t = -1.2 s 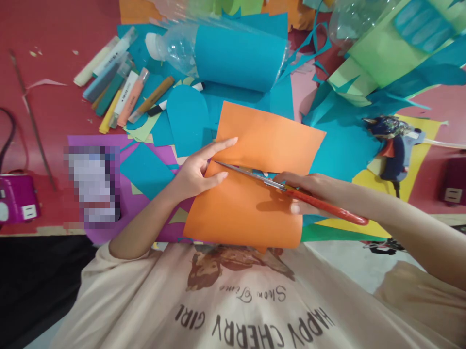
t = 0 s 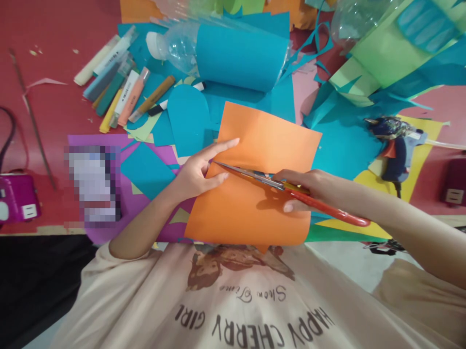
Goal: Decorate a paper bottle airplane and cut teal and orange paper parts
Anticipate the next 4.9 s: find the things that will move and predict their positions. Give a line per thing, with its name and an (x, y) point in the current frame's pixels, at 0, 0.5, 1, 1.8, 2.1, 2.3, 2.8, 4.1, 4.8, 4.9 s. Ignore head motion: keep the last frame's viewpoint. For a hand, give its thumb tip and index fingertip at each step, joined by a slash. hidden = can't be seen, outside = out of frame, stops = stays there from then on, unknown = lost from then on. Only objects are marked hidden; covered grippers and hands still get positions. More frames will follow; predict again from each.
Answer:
scissors with red and yellow handles: (284, 186) (307, 163) (327, 151) stops
narrow orange paper strip: (266, 142) (235, 102) (197, 116) (243, 148) (236, 140) (233, 137) (230, 143) (244, 164) stops
wide orange paper sheet: (248, 209) (237, 183) (242, 195) stops
left hand: (233, 176)/(239, 141) (207, 143)/(201, 110) (153, 113)/(160, 115) (223, 116)/(216, 100) (222, 127)/(218, 117) (217, 125)/(213, 115) (219, 127)/(216, 115) (236, 157)/(236, 140) (236, 154)/(234, 140) (236, 153)/(233, 134)
right hand: (275, 206)/(270, 192) (297, 175)/(298, 162) (325, 168)/(330, 148) (260, 143)/(251, 143) (268, 143)/(251, 143) (260, 152)/(244, 140) (245, 182)/(241, 178) (257, 147)/(256, 138) (255, 148)/(253, 141) (256, 148)/(254, 142)

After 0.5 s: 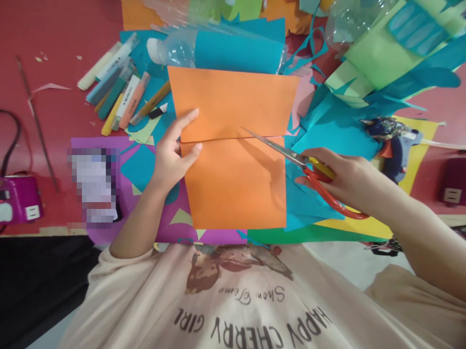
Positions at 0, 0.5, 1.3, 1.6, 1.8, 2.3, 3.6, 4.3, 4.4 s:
scissors with red and yellow handles: (304, 164) (324, 151) stops
narrow orange paper strip: (233, 105) (196, 119) (241, 149) (234, 142) (231, 139) (228, 145) (243, 165) stops
wide orange paper sheet: (236, 184) (241, 196) stops
left hand: (206, 145)/(200, 113) (154, 116)/(160, 118) (221, 118)/(215, 103) (220, 129)/(217, 120) (216, 127)/(212, 117) (218, 130)/(215, 118) (235, 158)/(234, 142) (235, 155)/(233, 141) (234, 155)/(231, 136)
right hand: (294, 176)/(296, 163) (323, 169)/(328, 149) (258, 144)/(249, 145) (266, 144)/(249, 144) (258, 153)/(243, 141) (244, 182)/(240, 179) (255, 149)/(254, 139) (253, 149)/(252, 142) (254, 149)/(252, 143)

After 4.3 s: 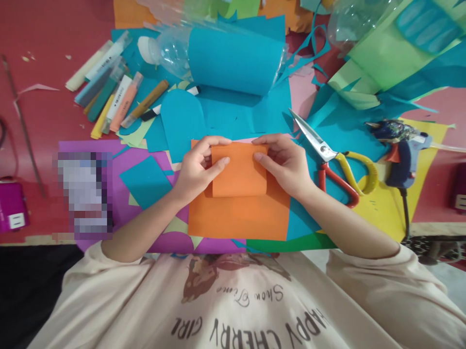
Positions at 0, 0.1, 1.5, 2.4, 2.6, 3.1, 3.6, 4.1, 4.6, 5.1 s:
left hand: (232, 160)/(230, 145) (232, 159)/(229, 139) (229, 156)/(230, 148) (231, 156)/(231, 150) (230, 156)/(231, 149) (230, 154)/(233, 149) (228, 156)/(233, 148) (231, 156)/(234, 150) (227, 157)/(233, 153) (230, 159)/(238, 155)
right hand: (252, 153)/(250, 146) (253, 153)/(250, 147) (252, 153)/(250, 149) (253, 153)/(250, 150) (253, 153)/(250, 149) (252, 152)/(250, 150) (253, 153)/(250, 149) (252, 153)/(251, 151) (253, 153)/(251, 154) (254, 157)/(250, 156)

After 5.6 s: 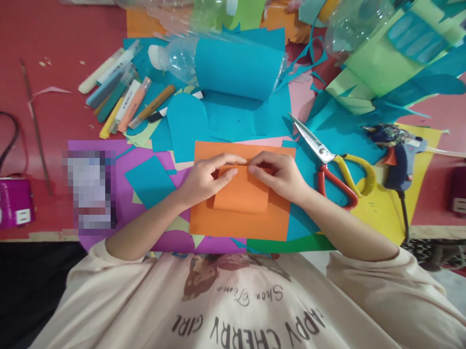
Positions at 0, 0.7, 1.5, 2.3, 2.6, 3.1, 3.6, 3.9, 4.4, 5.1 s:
narrow orange paper strip: (242, 189) (242, 188) (249, 149) (242, 141) stops
left hand: (236, 170)/(245, 166) (232, 164)/(242, 163) (216, 153)/(227, 128) (218, 141)/(206, 118) (216, 139)/(205, 119) (221, 142)/(215, 148) (220, 143)/(222, 138) (218, 145)/(220, 136) (219, 148)/(218, 127) (218, 150)/(217, 124)
right hand: (248, 167)/(249, 173) (251, 165)/(253, 172) (272, 141)/(275, 155) (268, 144)/(272, 155) (268, 142)/(274, 154) (270, 141)/(275, 152) stops

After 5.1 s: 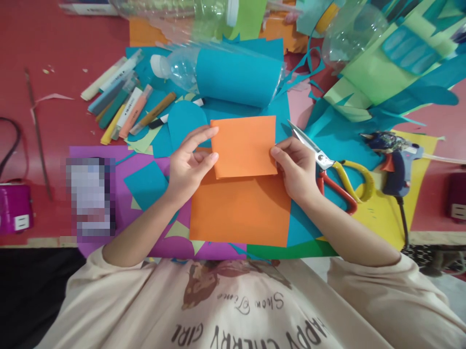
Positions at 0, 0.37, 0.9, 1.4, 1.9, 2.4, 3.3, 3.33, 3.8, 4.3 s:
narrow orange paper strip: (245, 147) (245, 147) (249, 146) (252, 147) (249, 143) (245, 146) (252, 146) (252, 149) (244, 160) (233, 163)
left hand: (219, 157)/(217, 131) (219, 158)/(218, 130) (224, 167)/(223, 126) (226, 173)/(226, 127) (225, 178)/(222, 121) (222, 164)/(212, 117) (224, 159)/(215, 164) (223, 157)/(214, 166) (230, 175)/(240, 162) (226, 177)/(230, 158)
right hand: (270, 146)/(275, 159) (270, 147)/(274, 159) (275, 145)/(278, 157) (274, 145)/(279, 156) (273, 146)/(274, 158) (267, 151)/(273, 165) (261, 154)/(268, 162) (260, 154)/(269, 162) (265, 149)/(270, 155) unknown

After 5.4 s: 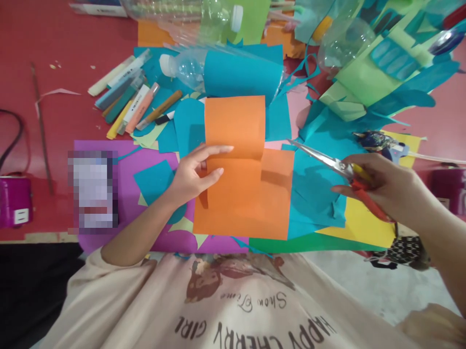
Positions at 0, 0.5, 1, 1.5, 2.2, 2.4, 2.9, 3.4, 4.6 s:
scissors with red and yellow handles: hidden (319, 177) (306, 174) (305, 174) (304, 174) (305, 175) (306, 177) (307, 177) (297, 180)
narrow orange paper strip: (235, 158) (238, 162) (239, 162) (240, 163) (241, 162) (240, 162) (241, 164) (241, 163) (245, 166)
left hand: (222, 169)/(231, 151) (224, 175)/(235, 153) (226, 175)/(235, 154) (226, 176)/(236, 154) (225, 176)/(238, 156) (226, 176)/(238, 156) (228, 176)/(239, 156) (230, 175)/(240, 156) (231, 178)/(244, 160)

